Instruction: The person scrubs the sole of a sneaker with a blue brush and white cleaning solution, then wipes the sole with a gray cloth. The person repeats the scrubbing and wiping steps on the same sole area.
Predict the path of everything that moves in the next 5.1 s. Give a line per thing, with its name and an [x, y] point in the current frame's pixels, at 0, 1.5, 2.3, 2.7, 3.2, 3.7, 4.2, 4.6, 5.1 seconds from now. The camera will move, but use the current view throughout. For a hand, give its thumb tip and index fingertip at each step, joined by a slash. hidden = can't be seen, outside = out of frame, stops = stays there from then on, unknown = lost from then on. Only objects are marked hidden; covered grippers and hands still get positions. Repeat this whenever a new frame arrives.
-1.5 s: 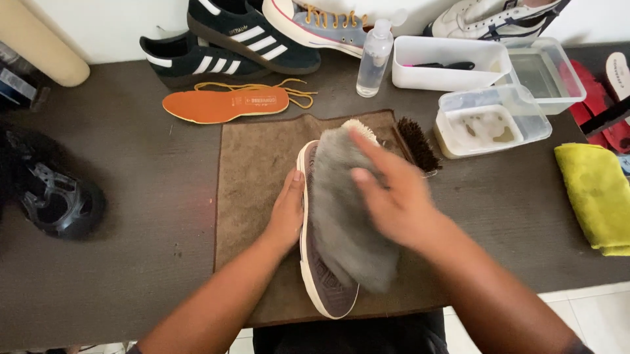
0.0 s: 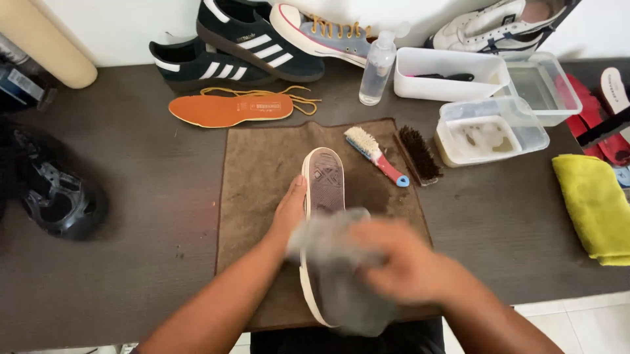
sneaker with brown sole: [325, 208] [324, 229] [327, 230] [326, 231] [324, 231] [329, 236] [329, 234] [327, 222] [328, 213]
gray cloth: [340, 267] [326, 261] [559, 196] [555, 192] [581, 201] stops
blue and red scrub brush: [370, 150] [370, 150] [370, 150] [370, 150] [370, 150] [375, 137] [488, 114] [487, 121] [468, 132]
left hand: [302, 178]/[311, 177] [302, 178]/[319, 183] [302, 176]/[339, 193] [301, 174]/[338, 189] [299, 166]/[332, 175] [309, 169]/[331, 175] [307, 169]/[342, 186] [306, 168]/[343, 191] [309, 165]/[340, 183]
right hand: [365, 267]/[341, 252] [339, 316]/[310, 290] [538, 210]/[544, 181] [514, 208]/[515, 194] [422, 192]/[424, 174] [388, 165]/[394, 162] [519, 127]/[521, 128] [510, 134]/[514, 128] [490, 140]/[497, 135]

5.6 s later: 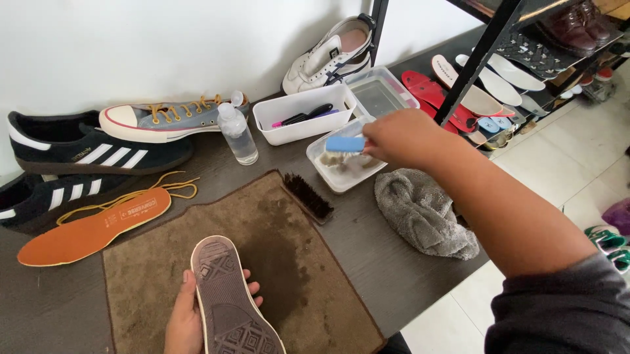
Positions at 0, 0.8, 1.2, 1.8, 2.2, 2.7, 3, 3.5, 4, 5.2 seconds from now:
blue and red scrub brush: [348, 145] [365, 139] [365, 149] [363, 151] [359, 156] [372, 137] [363, 146] [366, 140] [388, 134] [376, 135]
right hand: [366, 150]/[380, 150] [373, 164]/[383, 163] [374, 172]/[385, 179] [373, 172]/[385, 180] [376, 171]/[378, 161] [391, 163]/[388, 150] [382, 168]/[376, 157] [385, 166]/[382, 154] [404, 165]/[408, 145] [396, 161]/[390, 153]

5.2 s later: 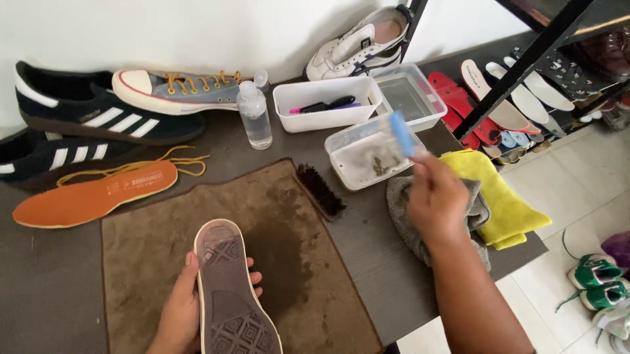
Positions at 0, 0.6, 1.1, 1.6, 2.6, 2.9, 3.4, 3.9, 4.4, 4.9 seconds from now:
sneaker with brown sole: [231, 300] [233, 301] [234, 312] [236, 324] [238, 324] [239, 323] [238, 318] [236, 318] [232, 321] [237, 319]
blue and red scrub brush: [402, 136] [388, 143] [387, 153] [224, 276] [243, 269] [238, 277] [234, 272] [246, 232] [235, 267] [241, 272]
left hand: [192, 255]/[244, 257] [192, 254]/[245, 257] [187, 255]/[241, 249] [190, 257]/[202, 229] [203, 253]/[216, 227] stops
right hand: [420, 167]/[415, 157] [412, 173]/[406, 160] [404, 187]/[404, 167] [231, 256]/[255, 242] [222, 231]/[243, 226] [216, 242]/[234, 236] [216, 229]/[236, 230] [237, 193]/[249, 196] [217, 228]/[232, 230] [223, 228]/[239, 232]

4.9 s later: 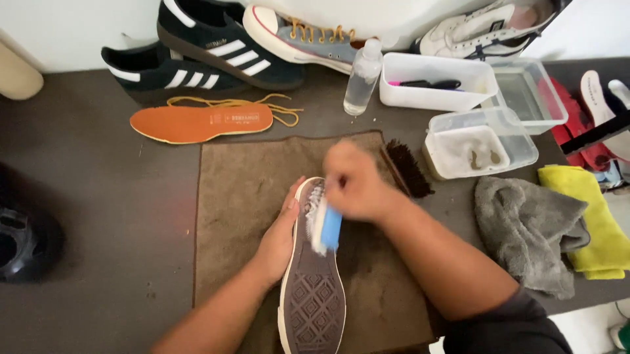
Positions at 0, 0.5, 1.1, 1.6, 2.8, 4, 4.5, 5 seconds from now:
blue and red scrub brush: [329, 226] [335, 195] [335, 191] [321, 235] [307, 224] [312, 209] [333, 182] [315, 217]
left hand: [295, 198]/[303, 179] [296, 199]/[304, 179] [301, 201]/[309, 178] [297, 203]/[305, 180] [301, 202]/[313, 179] [261, 207]/[272, 190] [257, 212]/[269, 195] [265, 215]/[275, 198]
right hand: [322, 181]/[335, 189] [336, 152]/[345, 158] [336, 149]/[346, 156] [304, 192]/[319, 197] [296, 182]/[310, 185] [305, 163]/[321, 170] [332, 144]/[343, 151] [305, 174]/[325, 179]

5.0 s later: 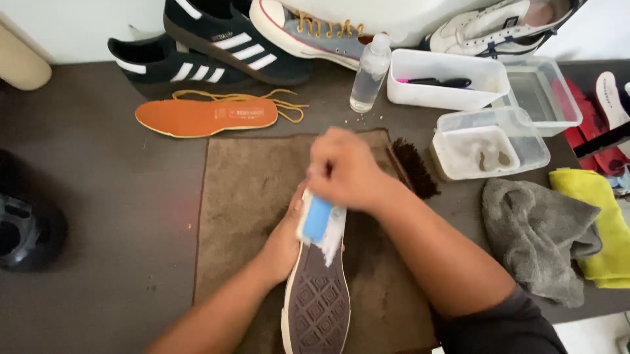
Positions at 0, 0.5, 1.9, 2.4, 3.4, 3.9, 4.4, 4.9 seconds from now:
blue and red scrub brush: [316, 218] [339, 181] [314, 217] [339, 193] [340, 197] [321, 245] [330, 197] [313, 237]
left hand: [266, 214]/[277, 197] [264, 206]/[276, 191] [303, 209]/[313, 187] [298, 212]/[310, 191] [299, 212]/[311, 188] [300, 207]/[320, 187] stops
right hand: [306, 175]/[326, 180] [340, 142]/[353, 152] [315, 168]/[326, 175] [346, 151]/[356, 160] [344, 154]/[361, 166] [321, 194]/[331, 203] [340, 160]/[355, 165] [308, 185]/[328, 194]

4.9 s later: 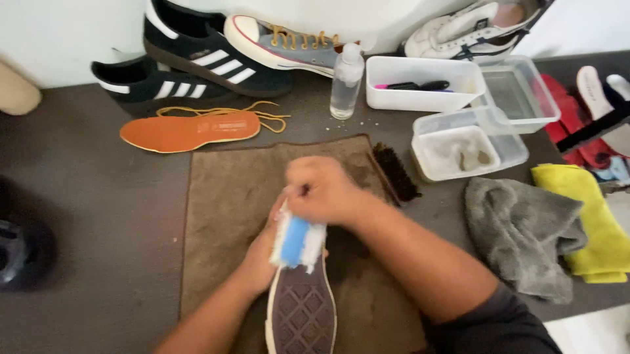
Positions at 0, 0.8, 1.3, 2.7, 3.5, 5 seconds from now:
blue and red scrub brush: [293, 240] [307, 196] [303, 243] [320, 234] [321, 268] [300, 229]
right hand: [287, 189]/[306, 196] [317, 153]/[332, 167] [295, 196]/[314, 206] [325, 188]/[347, 201] [316, 225]/[332, 231] [312, 187]/[327, 197]

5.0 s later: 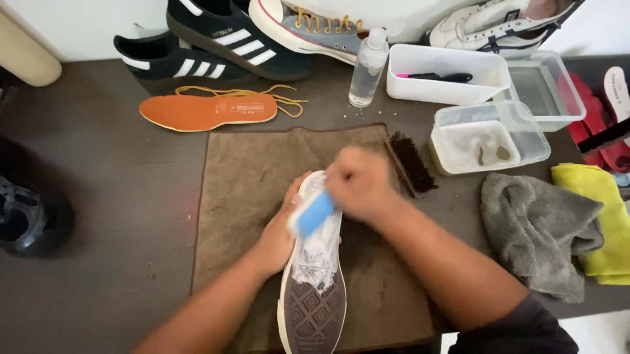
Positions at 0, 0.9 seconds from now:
blue and red scrub brush: [315, 213] [323, 182]
right hand: [329, 172]/[343, 183] [345, 142]/[358, 157]

